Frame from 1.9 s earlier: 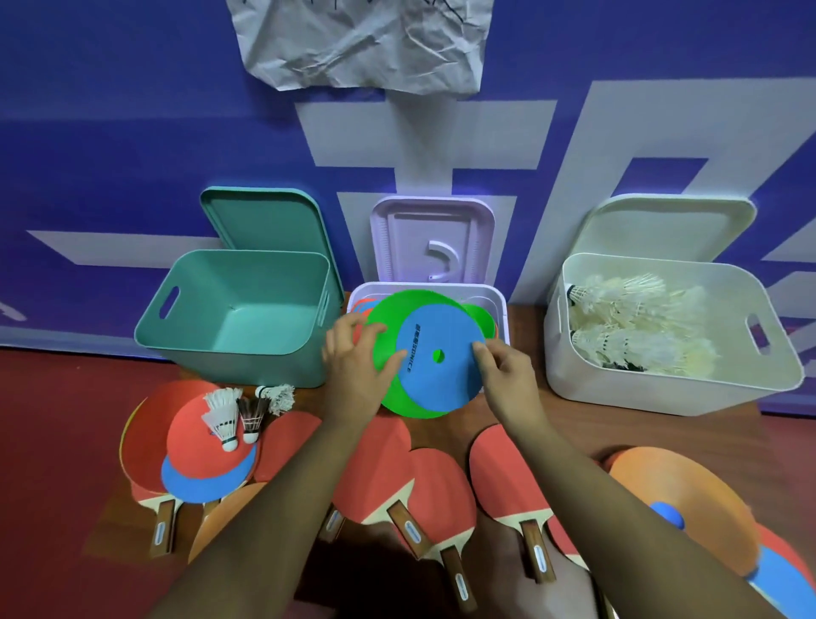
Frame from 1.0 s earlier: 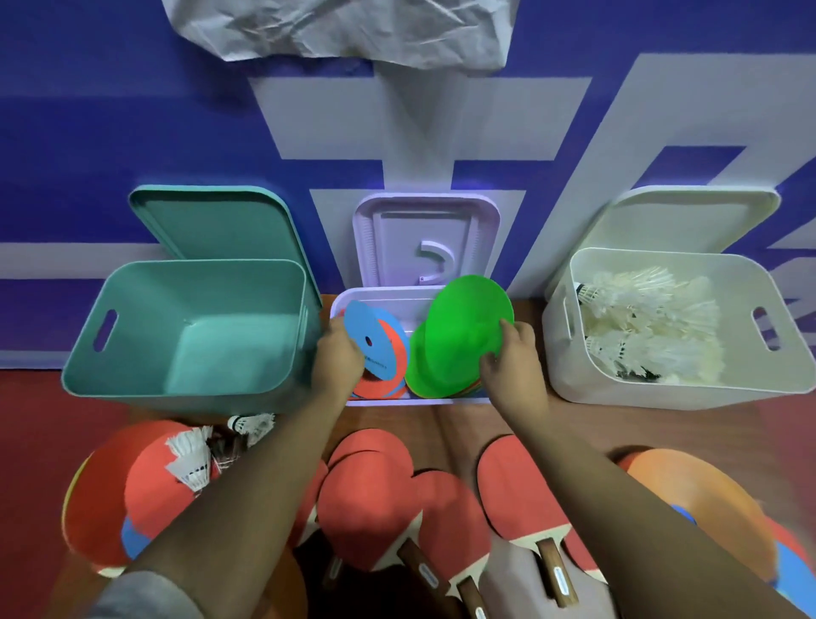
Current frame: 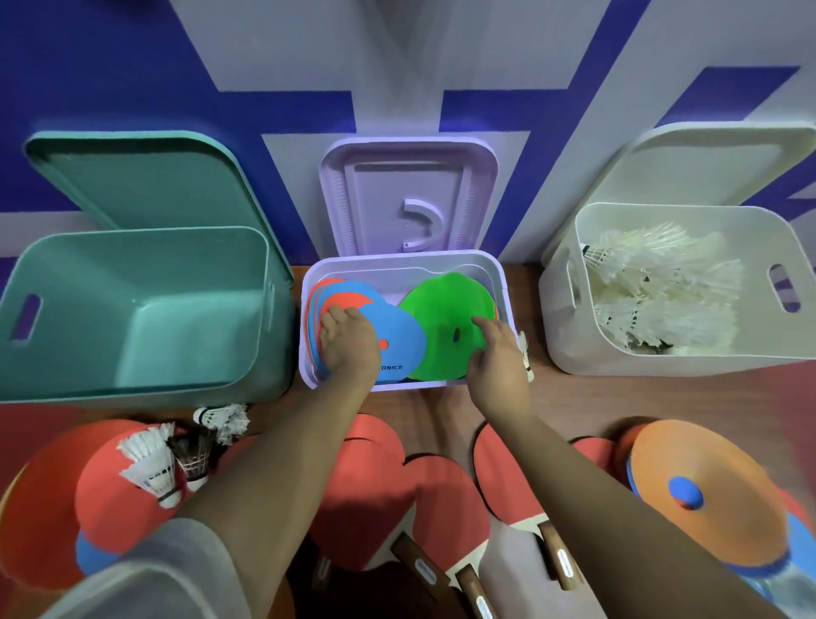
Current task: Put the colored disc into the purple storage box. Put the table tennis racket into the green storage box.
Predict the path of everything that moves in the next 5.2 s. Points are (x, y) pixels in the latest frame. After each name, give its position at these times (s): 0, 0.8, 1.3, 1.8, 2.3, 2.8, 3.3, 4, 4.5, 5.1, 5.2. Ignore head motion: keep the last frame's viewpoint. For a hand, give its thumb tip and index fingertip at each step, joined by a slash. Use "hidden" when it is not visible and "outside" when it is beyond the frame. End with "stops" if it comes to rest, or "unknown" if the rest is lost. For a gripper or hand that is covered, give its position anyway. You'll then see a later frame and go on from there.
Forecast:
blue flat disc: (386, 342) (359, 328) stops
stacked orange and blue disc cones: (705, 491) (705, 491) (705, 491) (691, 489) (661, 475) (501, 394) (430, 323) (447, 322) stops
red table tennis racket: (361, 503) (361, 503) (361, 503) (361, 503) (361, 503) (361, 503) (361, 503) (361, 503) (361, 503) (373, 503) (394, 494)
left hand: (363, 339)/(344, 316) (345, 352)/(342, 333) (547, 436)/(542, 433) (646, 472)/(616, 461) (617, 448)/(626, 438) (457, 375)/(458, 351) (375, 333)/(371, 314) (372, 371)/(380, 364) (369, 559)/(370, 554) (382, 556)/(370, 533) (398, 553)/(385, 524)
right hand: (487, 359)/(477, 320) (481, 368)/(488, 336) (666, 454)/(669, 426) (769, 525)/(787, 513) (762, 529)/(749, 490) (582, 423)/(578, 377) (484, 318)/(487, 310) (499, 399)/(507, 378) (425, 560)/(439, 539) (424, 598)/(424, 598) (455, 578)/(455, 592)

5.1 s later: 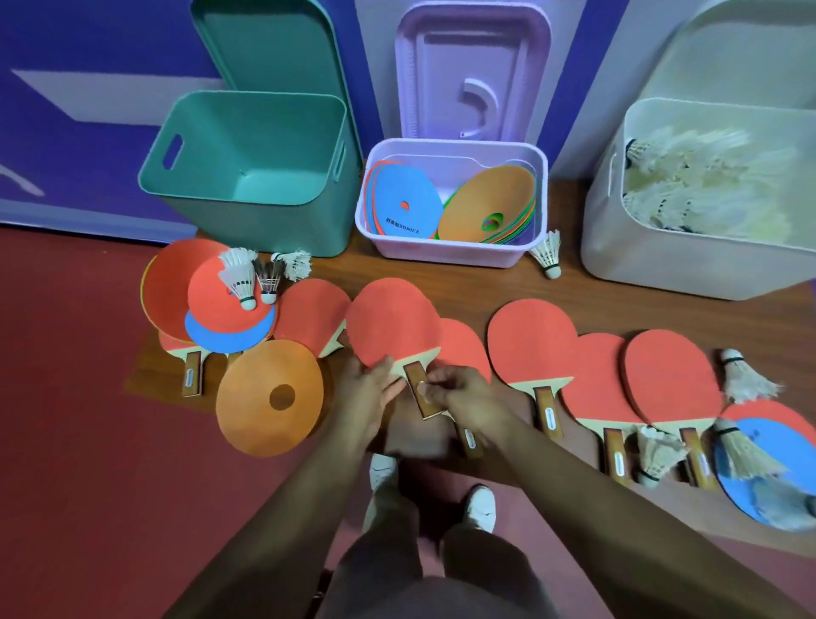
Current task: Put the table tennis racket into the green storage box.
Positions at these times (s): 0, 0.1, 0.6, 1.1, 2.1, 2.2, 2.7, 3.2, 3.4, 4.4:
red table tennis racket: (393, 325) (410, 320) (449, 339) (435, 321) (255, 223) (229, 220) (220, 160) (249, 203) (221, 197) hidden
red table tennis racket: (532, 343) (532, 343) (529, 342) (486, 308) (284, 199) (258, 200) (238, 148) (265, 196) stops
left hand: (393, 359)/(387, 347) (405, 358)/(399, 341) (440, 375)/(432, 348) (450, 357)/(447, 332) (222, 206)/(237, 209) (188, 177)/(199, 181) (199, 135)/(206, 139) (225, 180)/(236, 182) (204, 158)/(200, 165) (240, 388)/(232, 364)
right hand: (418, 389)/(419, 391) (446, 378)/(444, 389) (534, 408)/(544, 401) (498, 373)/(497, 378) (290, 207)/(307, 206) (255, 198)/(276, 191) (254, 170)/(268, 155) (281, 202)/(298, 193) (265, 172)/(279, 163) (315, 383)/(312, 378)

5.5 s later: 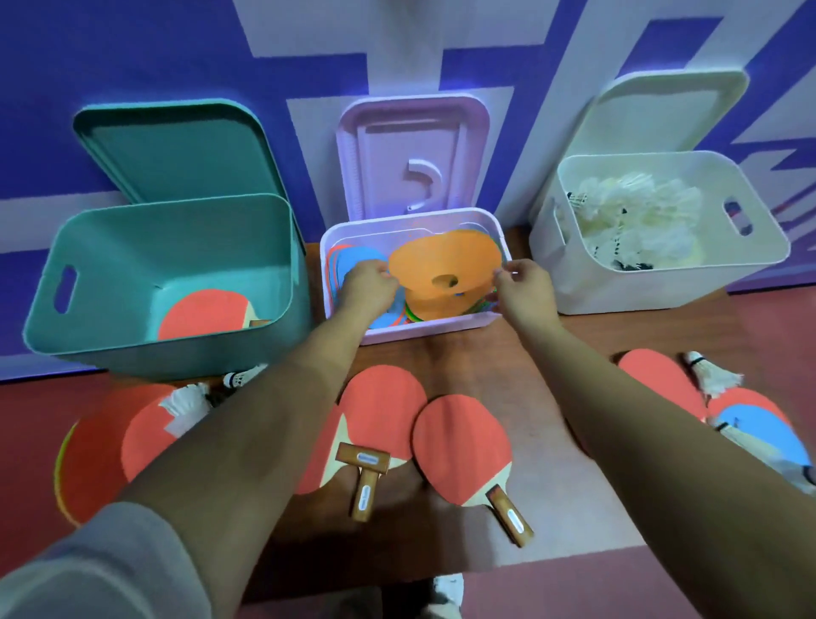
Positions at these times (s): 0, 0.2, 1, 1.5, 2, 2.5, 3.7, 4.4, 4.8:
red table tennis racket: (460, 447) (460, 447) (426, 397) (284, 449) (244, 460) (81, 370) (99, 237) (203, 308) (204, 308)
red table tennis racket: (319, 453) (319, 453) (319, 453) (319, 441) (320, 425) (247, 341) (120, 313) hidden hidden
left hand: (393, 287)/(396, 286) (404, 324)/(410, 319) (404, 432)/(400, 407) (257, 492)/(249, 460) (214, 508)/(211, 498) (10, 446)/(28, 405) (73, 275)/(55, 249) (136, 319)/(130, 322) (180, 318)/(173, 317)
right hand: (495, 269)/(497, 272) (504, 359)/(506, 358) (468, 397)/(474, 409) (376, 468)/(370, 428) (376, 441)/(391, 446) (371, 384)/(381, 386) (129, 282)/(151, 269) (231, 305)/(240, 289) (280, 309)/(278, 297)

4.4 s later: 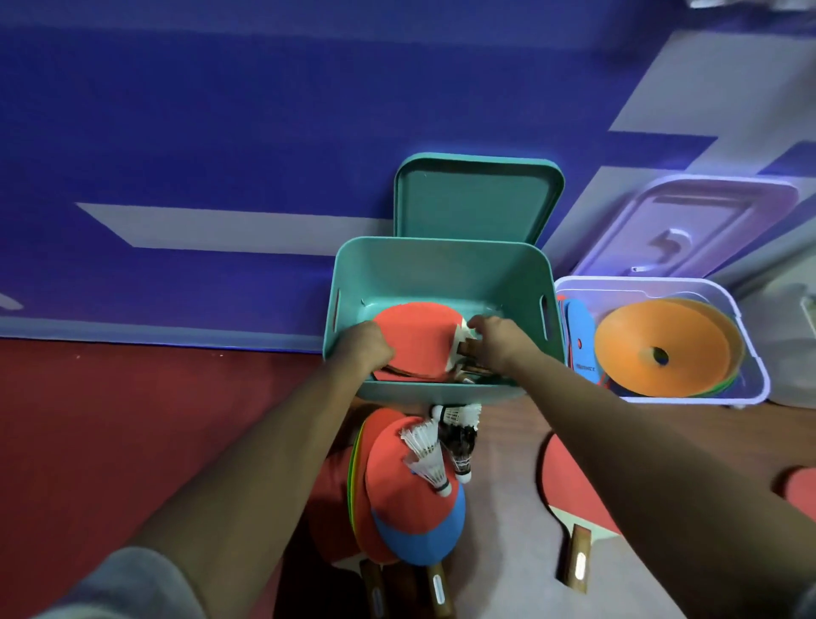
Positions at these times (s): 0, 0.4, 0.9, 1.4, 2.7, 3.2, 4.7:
red table tennis racket: (576, 482) (576, 482) (594, 478) (637, 473) outside outside outside
left hand: (385, 347)/(372, 347) (501, 376)/(505, 378) (567, 475)/(539, 460) (626, 470)/(605, 460) outside/(809, 490) outside/(800, 448) outside
right hand: (470, 347)/(471, 330) (593, 384)/(585, 368) (628, 494)/(642, 489) (690, 506)/(692, 503) outside outside outside

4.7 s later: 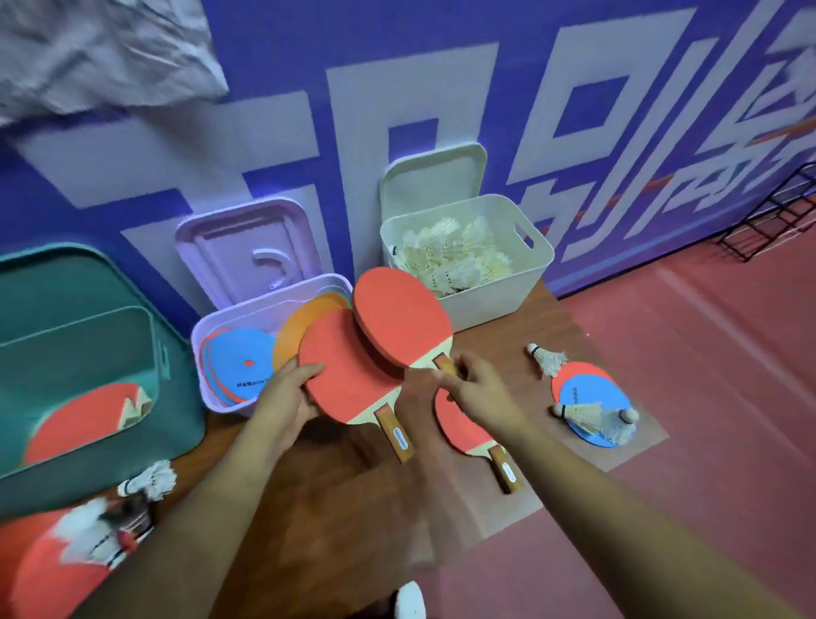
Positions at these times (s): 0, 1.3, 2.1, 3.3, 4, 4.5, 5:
red table tennis racket: (345, 366) (66, 435) (48, 440) stops
red table tennis racket: (402, 316) (79, 411) stops
white shuttlecock: (87, 534) (87, 534) (93, 539) (164, 515) (150, 525) (144, 520) (126, 529)
black shuttlecock: (131, 517) (131, 517) (131, 517) (157, 482) (156, 497) (155, 493) (140, 499)
frayed white shuttlecock: (150, 481) (150, 481) (113, 489) (170, 451) (170, 451) (196, 466) (193, 462)
left hand: (323, 366)/(325, 347) (33, 441)/(19, 449) (21, 555)/(24, 540) (117, 577)/(102, 565) (136, 537)/(127, 495) (131, 535)/(125, 490) (128, 542)/(112, 501)
right hand: (431, 371)/(448, 379) (112, 424)/(121, 398) (100, 510)/(98, 493) (153, 502)/(149, 500) (169, 470)/(193, 467) (218, 463)/(212, 465) (204, 470)/(197, 471)

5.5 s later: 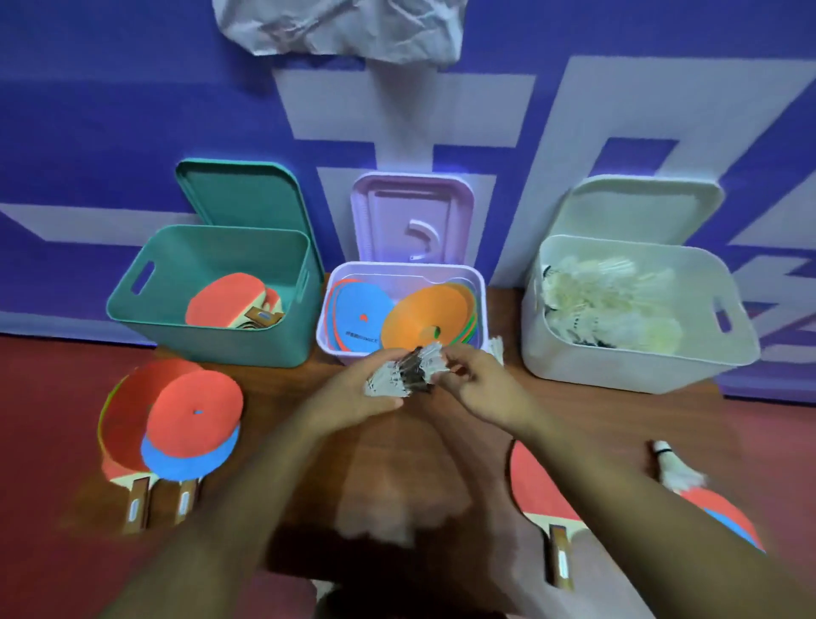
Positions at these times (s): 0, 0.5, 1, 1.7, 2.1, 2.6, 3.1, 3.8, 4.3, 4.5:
white shuttlecock: (386, 380) (616, 294) (674, 297) (658, 299) stops
black shuttlecock: (413, 370) (662, 296) (689, 313) (684, 333) stops
frayed white shuttlecock: (433, 361) (701, 286) (704, 325) (688, 351) stops
frayed white shuttlecock: (676, 468) (676, 468) (676, 468) (676, 468) (667, 469) (668, 483) (692, 493) (649, 492) (592, 466) (538, 451)
bluish-white shuttlecock: hidden (752, 596) (752, 596) (752, 596) (754, 594) (794, 572) (766, 491) (669, 470) (612, 456) (554, 443)
cream-white shuttlecock: hidden (698, 550) (698, 550) (698, 550) (698, 550) (698, 550) (698, 550) (698, 550) (650, 449) (574, 432)
left hand: (399, 408)/(404, 359) (657, 320)/(641, 275) (684, 305)/(727, 282) (672, 454)/(701, 439) (652, 478)/(660, 455) (656, 497)/(673, 466) (691, 510)/(707, 490) (682, 493)/(681, 468) (627, 427)/(624, 437) (572, 428)/(580, 416)
right hand: (434, 373)/(436, 377) (721, 293)/(735, 277) (722, 313)/(748, 308) (735, 490)/(733, 482) (774, 574)/(790, 573) (788, 579)/(799, 572) (754, 501)/(778, 479) (739, 511)/(741, 515) (667, 466)/(665, 471) (595, 435)/(593, 447)

